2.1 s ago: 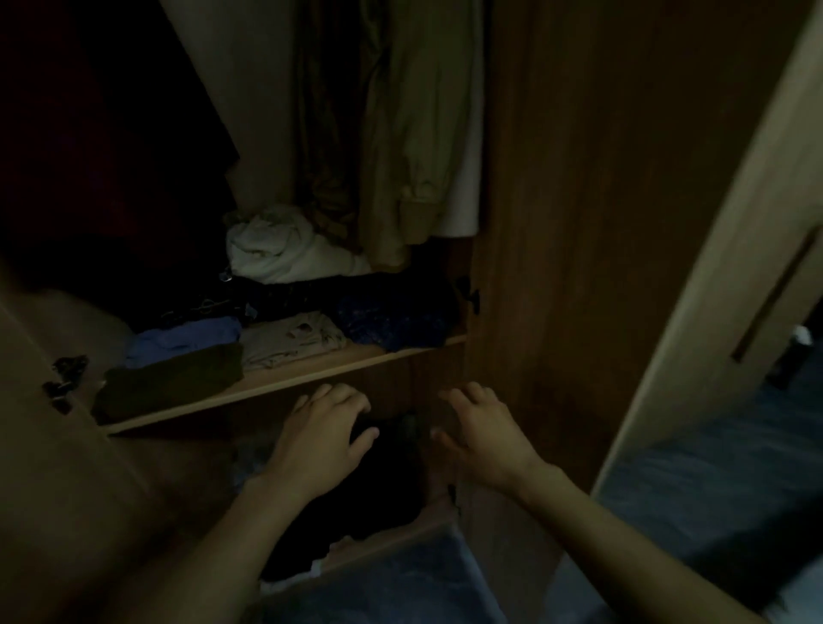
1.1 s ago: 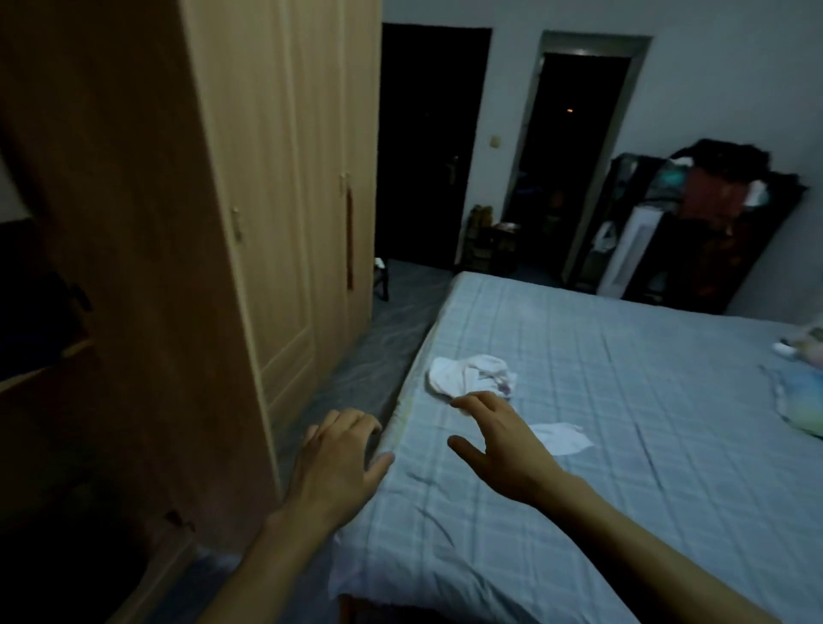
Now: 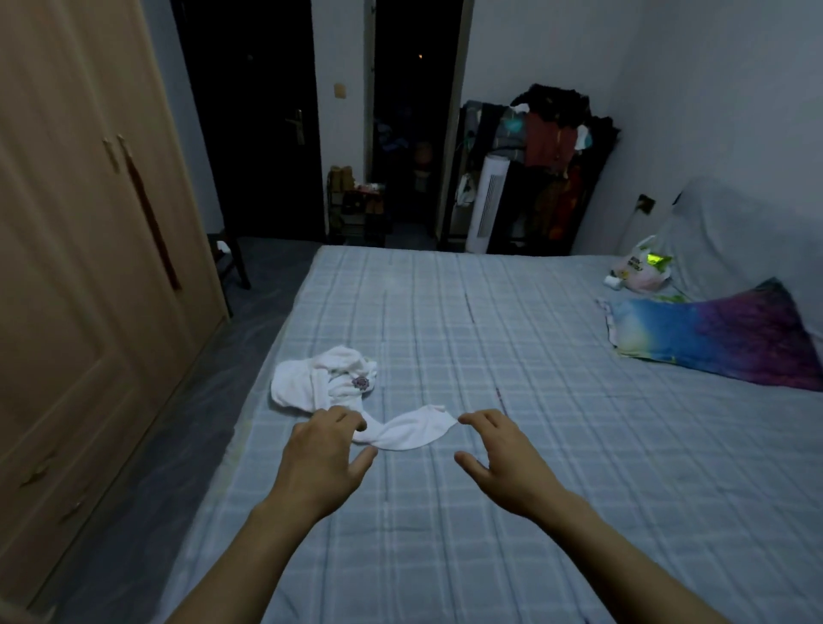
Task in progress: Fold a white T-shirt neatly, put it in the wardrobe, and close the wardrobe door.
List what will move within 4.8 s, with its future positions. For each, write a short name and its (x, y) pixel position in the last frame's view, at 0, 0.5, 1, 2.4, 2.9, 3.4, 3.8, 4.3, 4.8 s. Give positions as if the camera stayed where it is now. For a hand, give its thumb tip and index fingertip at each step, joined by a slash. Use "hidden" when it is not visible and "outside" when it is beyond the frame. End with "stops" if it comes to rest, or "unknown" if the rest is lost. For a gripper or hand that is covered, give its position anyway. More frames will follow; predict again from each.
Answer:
white long-sleeved T-shirt with mandala print: (347, 392) (347, 392) (347, 392) (340, 380) (344, 370) (376, 333) (400, 321) (394, 329) (350, 404)
left hand: (376, 448)/(365, 431) (350, 411)/(342, 403) (331, 363)/(324, 370) (325, 358)/(325, 354) (347, 357)/(343, 350) (387, 320)/(389, 318) (400, 273)/(395, 276) (375, 242)/(369, 245) (359, 292)/(351, 298)
right hand: (456, 450)/(459, 416) (400, 402)/(404, 382) (377, 365)/(381, 356) (370, 372)/(367, 367) (377, 359)/(379, 360) (389, 305)/(393, 312) (421, 322)/(431, 319) (449, 264)/(456, 262) (430, 335)/(434, 330)

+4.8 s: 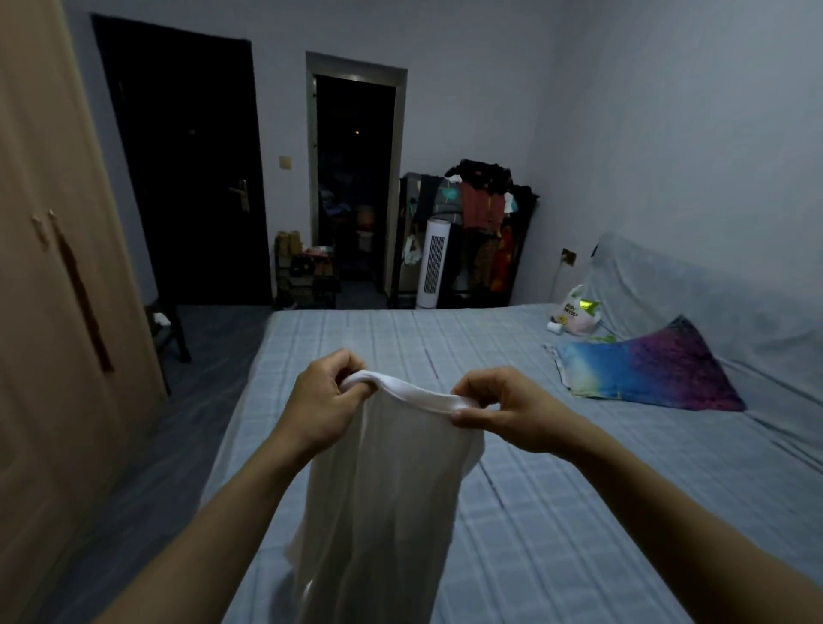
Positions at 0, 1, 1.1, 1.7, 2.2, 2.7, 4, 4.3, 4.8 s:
white long-sleeved T-shirt with mandala print: (386, 502) (572, 492) (576, 489) (544, 469) (528, 381) (497, 430) (511, 489) (511, 482) (497, 466)
left hand: (372, 380)/(366, 387) (515, 482)/(494, 470) (502, 467)/(488, 454) (463, 373)/(468, 364) (486, 194)/(466, 181) (418, 302)/(419, 277) (442, 424)/(442, 401) (438, 371)/(440, 376) (441, 304)/(430, 309)
right hand: (449, 417)/(451, 411) (624, 325)/(621, 319) (642, 325)/(638, 319) (652, 323)/(654, 323) (674, 226)/(676, 228) (596, 311)/(590, 299) (585, 313)/(582, 314) (599, 322)/(595, 323) (581, 361)/(572, 350)

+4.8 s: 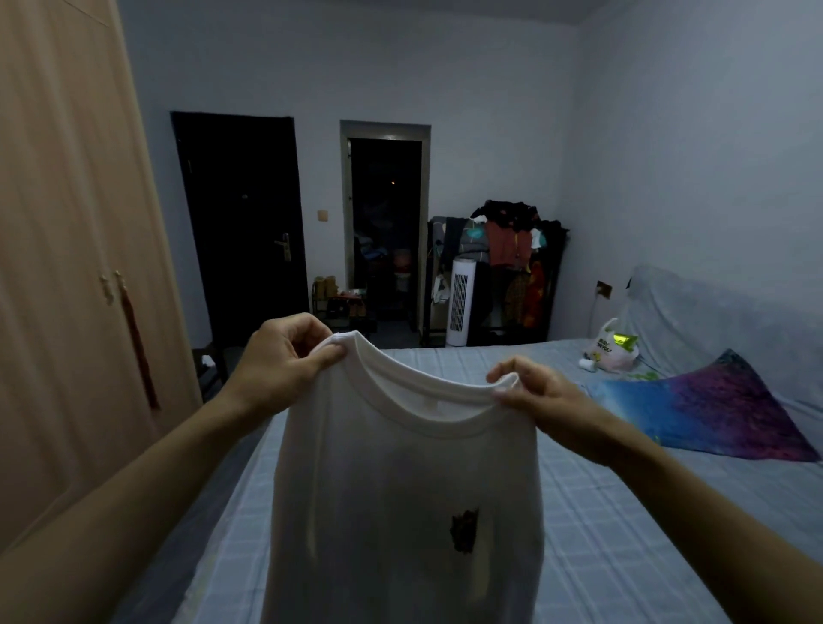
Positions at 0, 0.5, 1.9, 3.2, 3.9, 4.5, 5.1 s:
white long-sleeved T-shirt with mandala print: (405, 502) (401, 504) (411, 482) (442, 501) (395, 490) (361, 494) (423, 464)
left hand: (347, 343)/(338, 348) (337, 355)/(329, 359) (382, 384)/(387, 367) (441, 401)/(448, 375) (445, 337)/(440, 344) (384, 325)/(378, 331) (344, 327)/(345, 330)
right hand: (488, 397)/(488, 386) (509, 389)/(517, 396) (414, 374)/(412, 369) (496, 360)/(485, 352) (450, 454)/(454, 435) (420, 485)/(419, 488) (521, 369)/(516, 377)

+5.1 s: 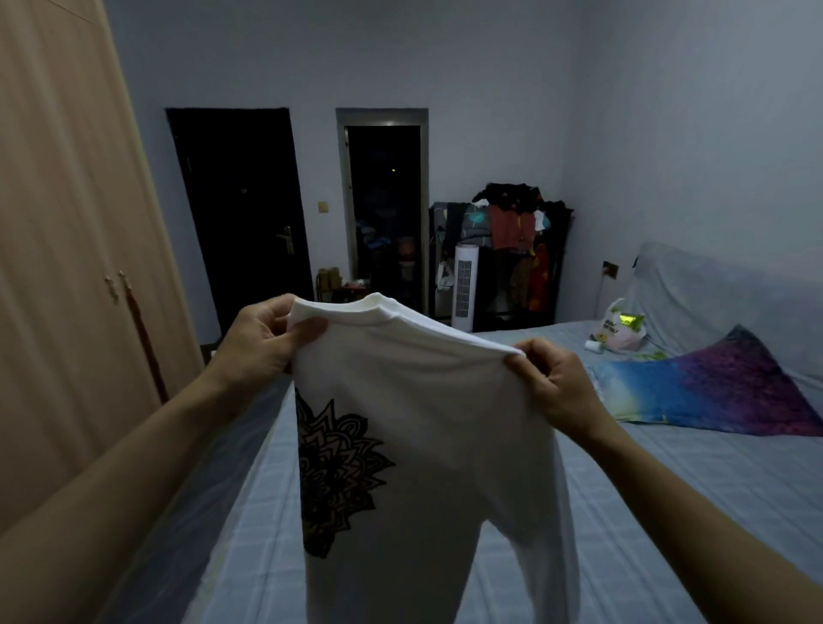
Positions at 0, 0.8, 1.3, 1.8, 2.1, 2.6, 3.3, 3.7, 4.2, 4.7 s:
white long-sleeved T-shirt with mandala print: (424, 450) (471, 470) (435, 387) (415, 395) (434, 577) (436, 590) (436, 590) (436, 590) (436, 590) (425, 589)
left hand: (325, 318)/(327, 321) (410, 323)/(415, 318) (374, 278)/(377, 278) (376, 376)/(373, 383) outside (376, 575)/(379, 576) (381, 479)/(374, 464) (379, 485)/(373, 469) (407, 479)/(401, 473) (443, 465)/(444, 456)
right hand: (509, 353)/(504, 361) (559, 351)/(555, 358) (468, 289)/(469, 294) (467, 370)/(469, 373) (502, 608)/(501, 608) (471, 570)/(470, 560) (407, 480)/(413, 461) (412, 483)/(417, 464) (453, 464)/(451, 458) (461, 460)/(463, 450)

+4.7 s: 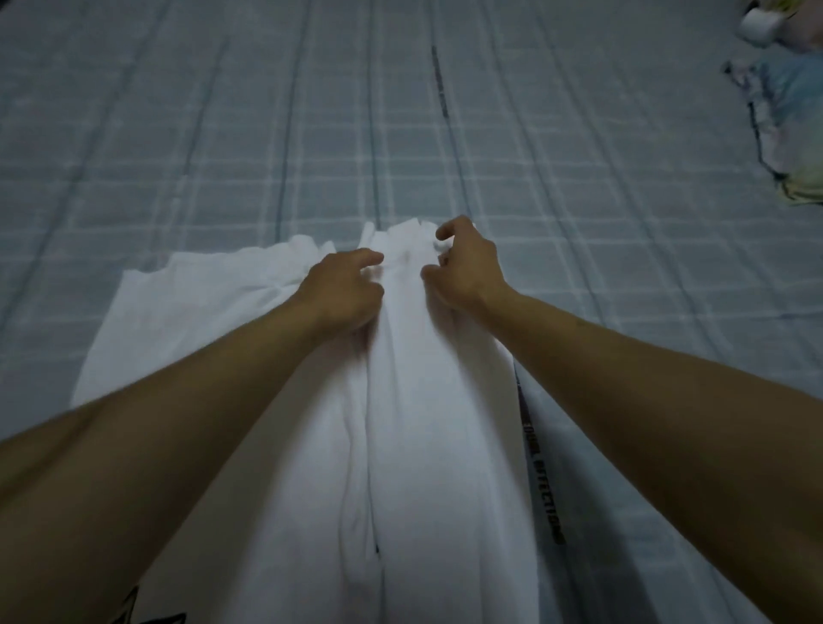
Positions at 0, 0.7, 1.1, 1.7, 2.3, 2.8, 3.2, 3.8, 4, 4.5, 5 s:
white long-sleeved T-shirt with mandala print: (328, 470) (320, 459) (332, 486) (396, 517) (364, 513) (283, 466) (306, 475) (316, 516) (315, 520) (309, 502) (300, 492)
left hand: (373, 285)/(381, 254) (433, 264)/(435, 245) (513, 306)/(508, 274) (638, 299)/(622, 299) (652, 154)/(683, 177) outside/(160, 83) (142, 369)/(121, 321) (192, 616)/(218, 509) outside outside outside
right hand: (427, 268)/(440, 240) (462, 271)/(497, 268) (567, 252)/(566, 252) (627, 283)/(618, 290) (670, 215)/(636, 159) (129, 177)/(136, 102) (226, 486)/(247, 404) (228, 617)/(261, 505) outside outside outside

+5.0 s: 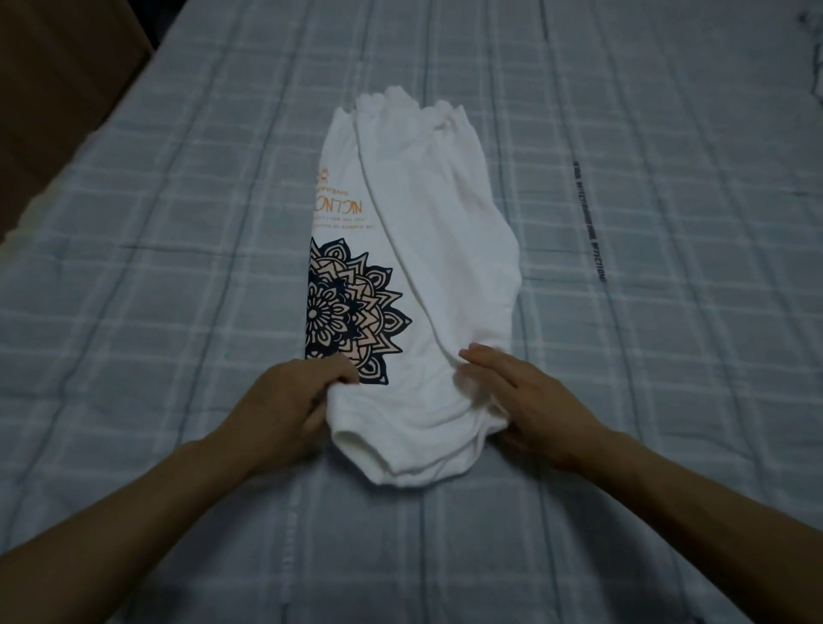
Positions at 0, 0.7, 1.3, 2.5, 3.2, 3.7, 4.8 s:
white long-sleeved T-shirt with mandala print: (411, 296) (415, 217) (413, 173) (411, 155) (420, 298) (416, 247) (419, 244)
left hand: (341, 400)/(354, 392) (334, 248)/(341, 235) (344, 99)/(332, 87) (335, 226)/(355, 205) (339, 397)/(362, 379) (343, 221)/(352, 215) (403, 240)/(411, 207)
right hand: (475, 424)/(463, 359) (499, 289)/(490, 272) (476, 87)/(496, 89) (483, 227)/(465, 194) (518, 408)/(489, 361) (509, 250)/(501, 228) (442, 237)/(440, 204)

